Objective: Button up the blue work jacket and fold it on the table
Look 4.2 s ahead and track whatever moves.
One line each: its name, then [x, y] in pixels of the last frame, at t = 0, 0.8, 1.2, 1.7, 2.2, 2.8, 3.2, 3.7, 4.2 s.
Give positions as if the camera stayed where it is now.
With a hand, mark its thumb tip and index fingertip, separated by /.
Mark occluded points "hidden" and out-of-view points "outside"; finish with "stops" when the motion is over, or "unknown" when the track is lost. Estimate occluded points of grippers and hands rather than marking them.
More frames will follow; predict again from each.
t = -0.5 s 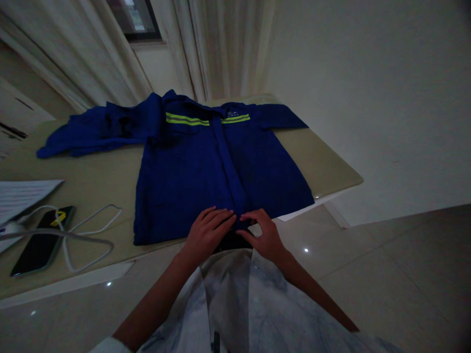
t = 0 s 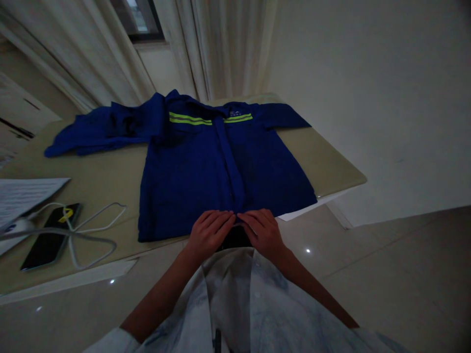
blue work jacket with reflective stripes: [224, 157] [225, 157] [225, 157] [223, 157] [224, 157] [223, 159] [226, 163] [227, 169] [225, 167]
left hand: [228, 225]/[237, 220] [231, 224]/[237, 219] [231, 223]/[239, 216] [230, 223]/[238, 218] [233, 220]/[238, 215] [228, 223]/[237, 215] [247, 238]/[252, 228] [133, 125]/[116, 119] [106, 84]/[107, 88]
right hand: [244, 222]/[236, 214] [244, 221]/[240, 224] [241, 223]/[239, 221] [243, 220]/[239, 220] [246, 219]/[241, 221] [254, 219]/[249, 217] [258, 224]/[253, 225] [247, 148]/[249, 149] [242, 138]/[241, 139]

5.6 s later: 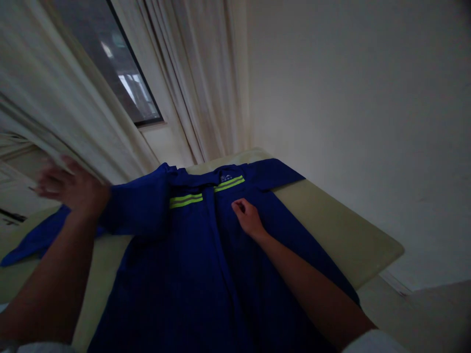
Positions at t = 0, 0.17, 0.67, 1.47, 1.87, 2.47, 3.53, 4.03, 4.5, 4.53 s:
left hand: [119, 175]/[107, 159] [178, 183]/[180, 174] [201, 166]/[197, 161] [202, 174]/[197, 167] [192, 172]/[180, 163] [196, 177]/[197, 176] [145, 195]/[118, 193] unknown
right hand: [234, 202]/[233, 205] [230, 209]/[230, 210] [230, 212]/[229, 212] [229, 215]/[228, 215] [216, 235]/[212, 218] [210, 268]/[198, 240] [210, 266]/[199, 240] stops

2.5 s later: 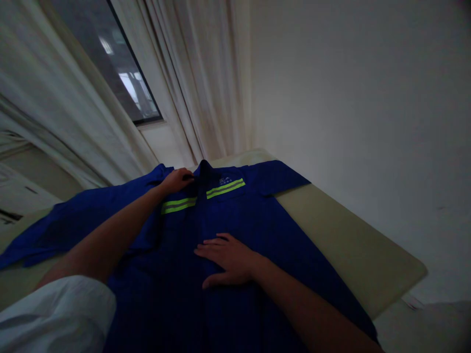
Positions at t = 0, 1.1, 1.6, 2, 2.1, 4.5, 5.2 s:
blue work jacket with reflective stripes: [203, 243] [206, 247] [205, 250] [205, 254] [204, 253] hidden [213, 254]
left hand: [193, 181]/[194, 179] [137, 199]/[109, 198] unknown
right hand: [203, 288]/[191, 254] [203, 285]/[193, 253] [204, 281]/[195, 251] [204, 281]/[195, 250] [204, 281]/[195, 251] [231, 214]/[237, 198] [266, 196]/[272, 190]

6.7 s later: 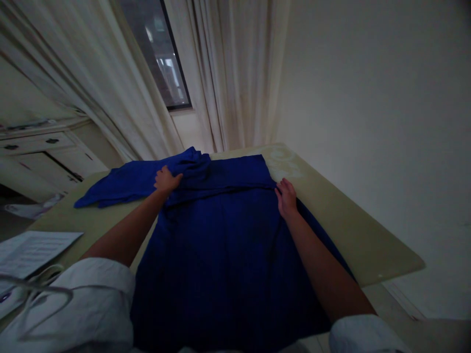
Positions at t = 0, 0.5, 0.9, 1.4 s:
blue work jacket with reflective stripes: [228, 220] [223, 231] [217, 236] [215, 239]
left hand: [184, 177]/[172, 168] [170, 311]/[168, 276] outside/[167, 307] outside/[171, 330]
right hand: [276, 184]/[281, 179] [272, 234]/[269, 222] [276, 310]/[267, 293] [265, 320]/[267, 298]

